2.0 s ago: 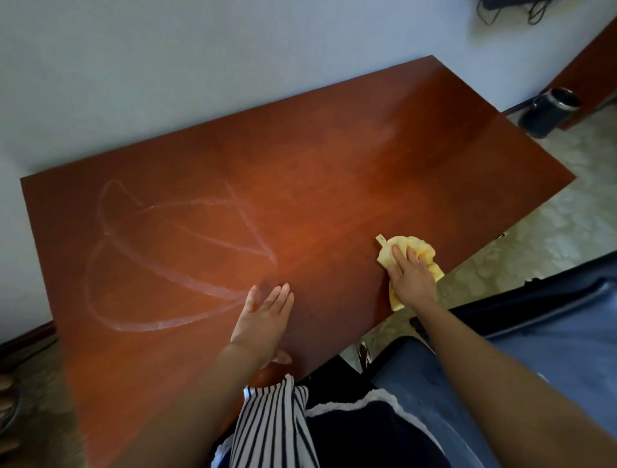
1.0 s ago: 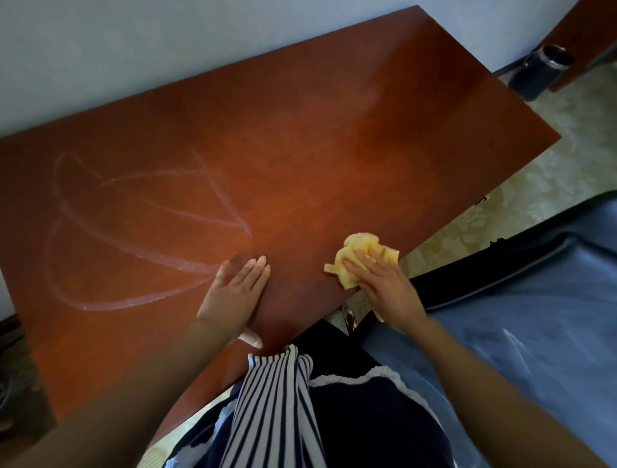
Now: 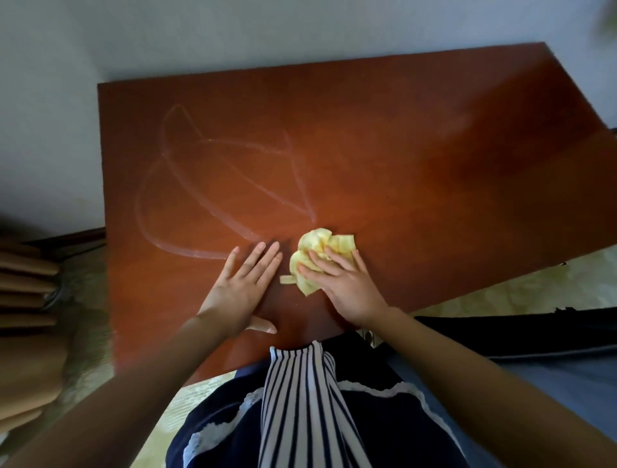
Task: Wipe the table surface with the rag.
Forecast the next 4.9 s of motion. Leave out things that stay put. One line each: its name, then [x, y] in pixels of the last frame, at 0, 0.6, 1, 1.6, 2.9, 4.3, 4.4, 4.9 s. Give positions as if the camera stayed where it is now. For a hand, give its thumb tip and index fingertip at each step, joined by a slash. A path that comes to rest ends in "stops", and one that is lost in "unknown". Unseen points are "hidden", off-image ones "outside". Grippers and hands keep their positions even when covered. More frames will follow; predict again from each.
yellow rag: [321, 258] [313, 212] [299, 200] [294, 272] [285, 187] [265, 174] [267, 197] [302, 245]
left hand: [280, 326]/[274, 249] [258, 311]/[187, 250] [257, 309]/[180, 258] [259, 308]/[180, 258] [254, 315]/[178, 256] stops
right hand: [325, 279]/[299, 263] [328, 225]/[297, 219] [304, 221]/[279, 203] [310, 294]/[279, 288] [293, 208]/[272, 202] [258, 215]/[240, 191] [264, 236]/[245, 218] [316, 274]/[301, 271]

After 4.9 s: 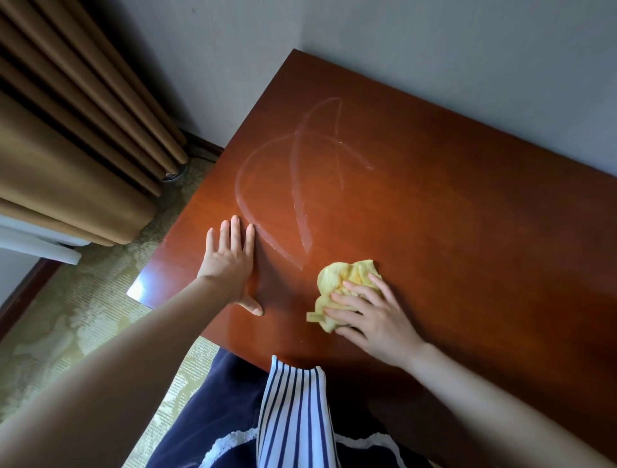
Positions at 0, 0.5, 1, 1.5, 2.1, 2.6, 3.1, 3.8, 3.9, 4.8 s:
yellow rag: [345, 290] [396, 188] [355, 196] [397, 255] [483, 201] [384, 142] [433, 172] [399, 120] [386, 129] [509, 171]
left hand: [263, 312]/[247, 221] [263, 313]/[248, 221] [267, 306]/[247, 219] [342, 275]/[336, 202] [358, 269]/[365, 186] [356, 271]/[366, 190] [355, 268]/[367, 185] stops
right hand: [337, 327]/[327, 311] [380, 195]/[378, 177] [332, 215]/[327, 195] [378, 271]/[372, 248] [460, 203]/[465, 184] [367, 152]/[357, 135] [418, 184]/[410, 164] [383, 131]/[374, 113] [369, 141]/[359, 123] [490, 174]/[491, 156]

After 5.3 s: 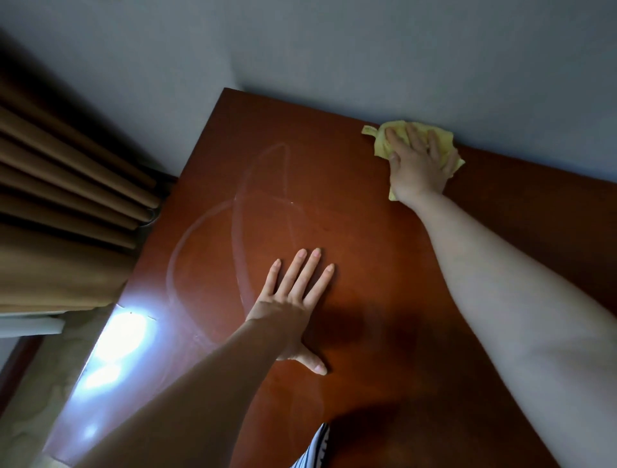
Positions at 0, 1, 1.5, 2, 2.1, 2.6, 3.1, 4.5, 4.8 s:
yellow rag: [415, 150] [396, 185] [299, 135] [291, 204] [312, 201] [324, 125] [253, 172] [259, 115] [369, 151]
left hand: [328, 375]/[330, 261] [334, 340]/[330, 258] [226, 230]/[221, 189] [195, 209]/[197, 177] [190, 210]/[197, 178] [198, 214]/[204, 179] [198, 214]/[203, 181] [192, 209]/[203, 180] [190, 209]/[203, 180]
right hand: [395, 153]/[388, 131] [380, 197]/[368, 172] [282, 148]/[270, 127] [278, 222]/[265, 201] [297, 218]/[287, 195] [306, 133]/[300, 113] [239, 191]/[227, 169] [246, 125]/[242, 103] [349, 156]/[359, 132]

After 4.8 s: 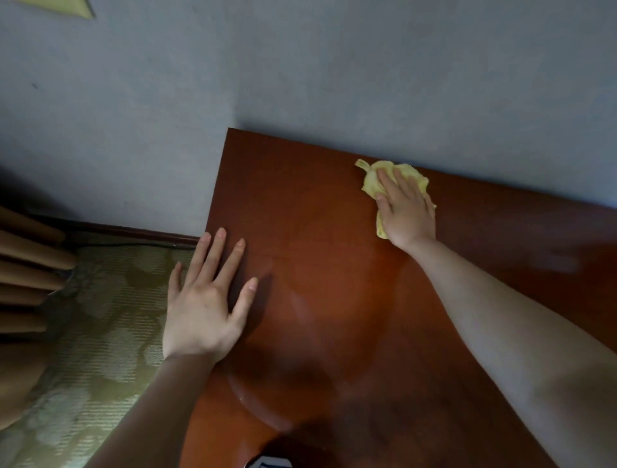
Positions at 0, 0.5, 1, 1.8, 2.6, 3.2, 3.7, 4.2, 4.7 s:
yellow rag: [396, 188] [358, 201] [253, 207] [403, 210] [258, 239] [354, 259] [265, 212] [259, 313] [372, 292]
left hand: [251, 278]/[241, 239] [252, 277]/[243, 239] [251, 275]/[220, 227] [255, 275]/[222, 230] [252, 292]/[195, 239] [231, 372]/[174, 322] [234, 360]/[181, 314] [230, 364]/[179, 318] [233, 365]/[181, 319]
right hand: [379, 194]/[380, 170] [338, 214]/[336, 186] [240, 232]/[220, 205] [384, 216]/[384, 191] [248, 262]/[223, 235] [342, 271]/[327, 241] [248, 231]/[233, 202] [250, 349]/[223, 320] [362, 311]/[346, 278]

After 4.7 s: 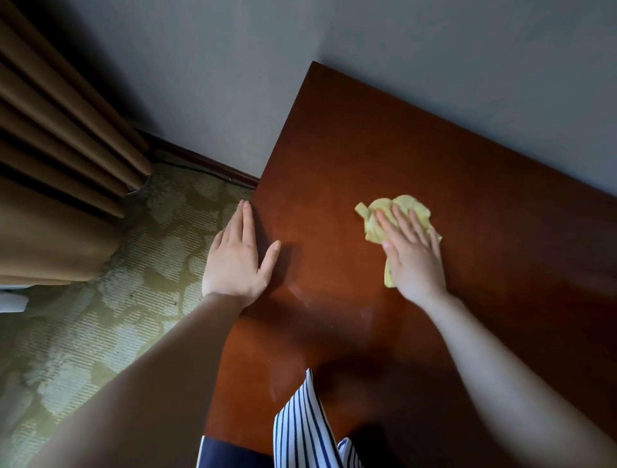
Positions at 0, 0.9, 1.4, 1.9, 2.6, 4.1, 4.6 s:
yellow rag: [400, 225] [304, 192] [337, 315] [384, 310] [368, 291] [432, 200] [414, 324]
left hand: [278, 239]/[245, 202] [278, 237]/[247, 198] [290, 292]/[255, 233] [302, 355]/[260, 266] [283, 357]/[261, 267] [340, 337]/[350, 246] [344, 344]/[351, 246]
right hand: [386, 239]/[380, 209] [291, 211]/[274, 184] [338, 342]/[307, 323] [386, 332]/[358, 318] [348, 307]/[343, 273] [413, 212]/[411, 185] [398, 343]/[387, 315]

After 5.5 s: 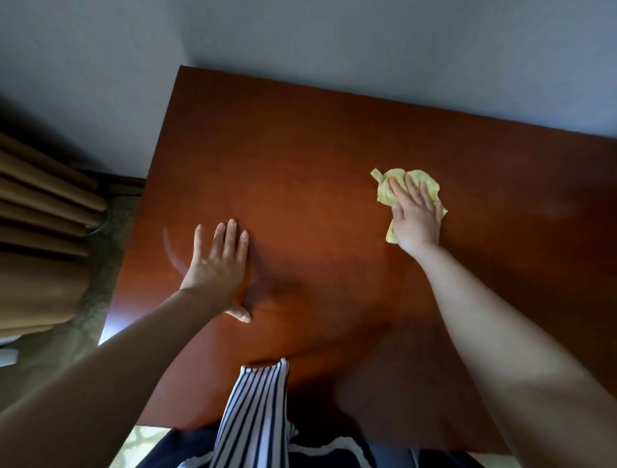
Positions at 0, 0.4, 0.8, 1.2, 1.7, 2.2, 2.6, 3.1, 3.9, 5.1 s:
yellow rag: [411, 195] [361, 176] [325, 261] [372, 310] [415, 219] [327, 185] [299, 274] [364, 342] [419, 219] [224, 397]
left hand: [251, 317]/[239, 226] [251, 317]/[238, 225] [250, 318]/[240, 226] [250, 319]/[240, 227] [253, 316]/[241, 227] [251, 315]/[239, 225] [249, 310]/[245, 225] [271, 351]/[286, 262] [273, 352]/[287, 261] [129, 407]/[125, 311]
right hand: [396, 203]/[393, 178] [344, 189]/[336, 165] [310, 283]/[297, 258] [361, 328]/[349, 299] [399, 226]/[398, 199] [313, 200]/[300, 172] [290, 293]/[266, 269] [353, 355]/[340, 327] [406, 226]/[401, 201] [210, 410]/[203, 375]

